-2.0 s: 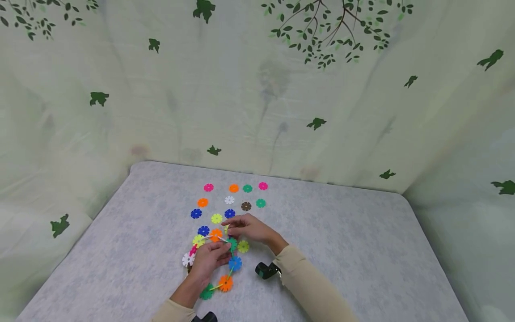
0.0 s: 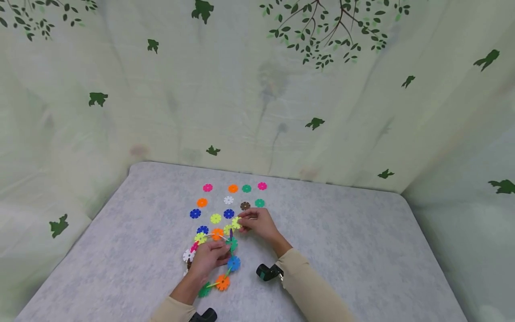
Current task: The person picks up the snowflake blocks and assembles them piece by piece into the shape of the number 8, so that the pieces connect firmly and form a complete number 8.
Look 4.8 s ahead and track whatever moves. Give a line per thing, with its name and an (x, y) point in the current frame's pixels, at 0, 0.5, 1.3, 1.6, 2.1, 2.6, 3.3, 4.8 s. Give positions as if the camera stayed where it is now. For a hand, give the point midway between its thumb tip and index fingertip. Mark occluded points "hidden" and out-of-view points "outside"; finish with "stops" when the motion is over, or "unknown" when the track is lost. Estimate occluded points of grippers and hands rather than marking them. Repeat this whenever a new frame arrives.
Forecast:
yellow snowflake block: (236, 223) (232, 223) (230, 226) (230, 227) (232, 229) (232, 228) (231, 228) (224, 227)
yellow snowflake block: (228, 230) (228, 230) hidden hidden hidden hidden hidden (232, 216)
left hand: (223, 246) (224, 246) (224, 245) (225, 245) (225, 246) (224, 246) (217, 223) (214, 230)

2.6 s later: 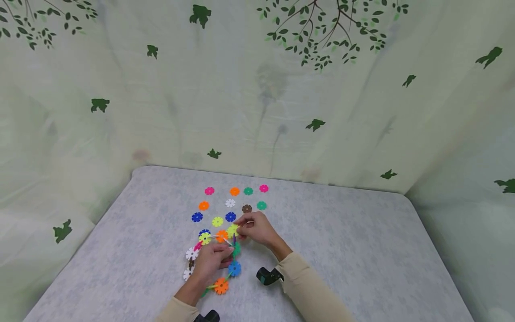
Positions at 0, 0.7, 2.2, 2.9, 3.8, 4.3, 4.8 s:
multicolored snowflake block ring assembly: (212, 267) (212, 267) (209, 269) (209, 269) (208, 270) (211, 275) (212, 280)
purple snowflake block: (234, 241) (234, 241) (227, 241) (228, 242) (225, 242) (225, 244) (224, 247)
yellow snowflake block: (233, 231) (232, 231) (225, 231) (227, 230) (226, 231) (226, 232) (223, 236)
yellow snowflake block: hidden hidden (233, 218) (229, 218) (229, 223) (228, 225) (226, 228)
left hand: (226, 249) (218, 227) (215, 233) (216, 232) (216, 229) (215, 231) (215, 233)
right hand: (229, 228) (230, 227) (226, 216) (221, 214) (224, 220) (223, 222) (242, 208)

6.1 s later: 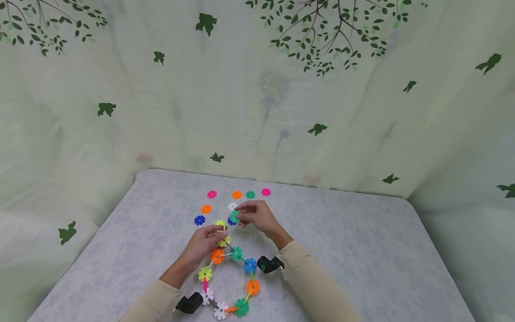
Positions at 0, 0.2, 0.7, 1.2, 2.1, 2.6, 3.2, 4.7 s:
multicolored snowflake block ring assembly: (229, 283) (229, 283) (229, 283) (228, 283) (228, 289) (237, 283) (240, 287) (240, 294)
purple snowflake block: (230, 248) (230, 248) (231, 248) (230, 247) (232, 254) (232, 251) (234, 255) (237, 262)
yellow snowflake block: (224, 241) (225, 241) (226, 240) (224, 240) (224, 247) (223, 247) (225, 250) (229, 255)
yellow snowflake block: (224, 230) (225, 229) (226, 230) (225, 231) (224, 237) (220, 238) (223, 241) (229, 246)
green snowflake block: (235, 216) (230, 218) (227, 219) (226, 221) (224, 228) (217, 229) (220, 232) (228, 237)
left hand: (219, 230) (219, 230) (220, 230) (219, 230) (215, 230) (208, 232) (213, 232) (219, 233)
right hand: (229, 213) (223, 213) (221, 214) (219, 218) (225, 218) (225, 222) (228, 217) (225, 226)

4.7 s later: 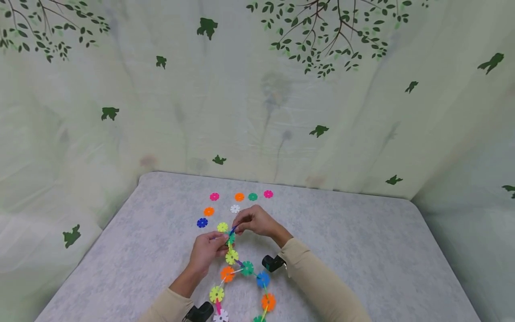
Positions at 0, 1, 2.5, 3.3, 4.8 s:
multicolored snowflake block ring assembly: (243, 296) (246, 299) (272, 285) (272, 285) (273, 292)
purple snowflake block: (240, 264) (242, 270) (253, 260) (254, 261) (251, 271)
yellow snowflake block: (232, 257) (234, 264) (244, 260) (244, 261) (242, 274)
yellow snowflake block: (231, 248) (231, 255) (237, 255) (238, 255) (234, 269)
green snowflake block: (230, 239) (229, 247) (232, 249) (232, 250) (227, 264)
dark blue snowflake block: (233, 232) (232, 236) (231, 238) (231, 238) (225, 254)
brown snowflake block: hidden (249, 214) (232, 226) (231, 229) (226, 244)
left hand: (221, 235) (226, 236) (226, 238) (226, 238) (217, 245)
right hand: (227, 229) (243, 214) (227, 223) (226, 227) (218, 224)

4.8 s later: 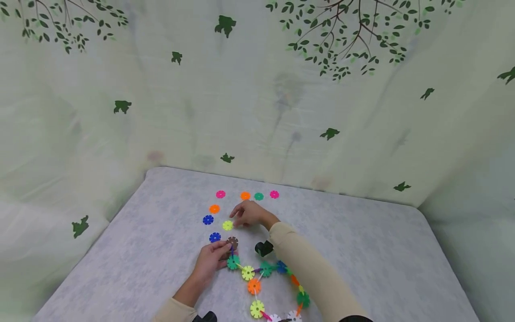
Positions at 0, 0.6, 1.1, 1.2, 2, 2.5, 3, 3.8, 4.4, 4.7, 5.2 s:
yellow snowflake block: (240, 267) (241, 267) (241, 268) (240, 267) (242, 270) (242, 273) (242, 274) stops
green snowflake block: (233, 262) (234, 262) (233, 263) (233, 263) (235, 265) (234, 269) (234, 270) (234, 271) stops
dark blue snowflake block: (232, 252) (232, 252) (232, 253) (232, 253) (233, 255) (233, 259) (233, 260) (232, 261) stops
brown snowflake block: (233, 242) (232, 242) (232, 243) (232, 243) (232, 245) (234, 250) (234, 253) (233, 253) hidden hidden hidden
yellow snowflake block: (228, 225) (236, 226) (240, 235) (238, 236) (236, 239) (237, 240) (235, 243) (236, 243) (236, 242) (235, 244) (235, 247)
white snowflake block: (241, 207) (241, 207) (241, 207) (241, 207) (241, 207) (241, 207) (241, 209) (244, 218) (243, 233) (241, 236) (240, 239)
right hand: (225, 222) (230, 225) (235, 235) (234, 236) (230, 238) (233, 232) (234, 209) (236, 218) (236, 230) (234, 233) (234, 236)

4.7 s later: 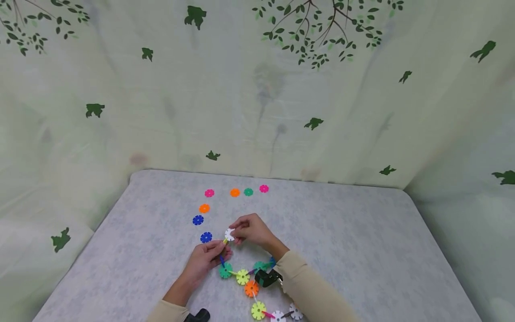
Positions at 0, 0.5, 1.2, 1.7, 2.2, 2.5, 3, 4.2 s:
pink snowflake block: (264, 189) (264, 189) (264, 189) (264, 189) (264, 193) (260, 205) (242, 233) (235, 239)
right hand: (223, 232) (223, 235) (223, 235) (255, 192) (258, 193) (253, 203) (235, 233) (229, 239)

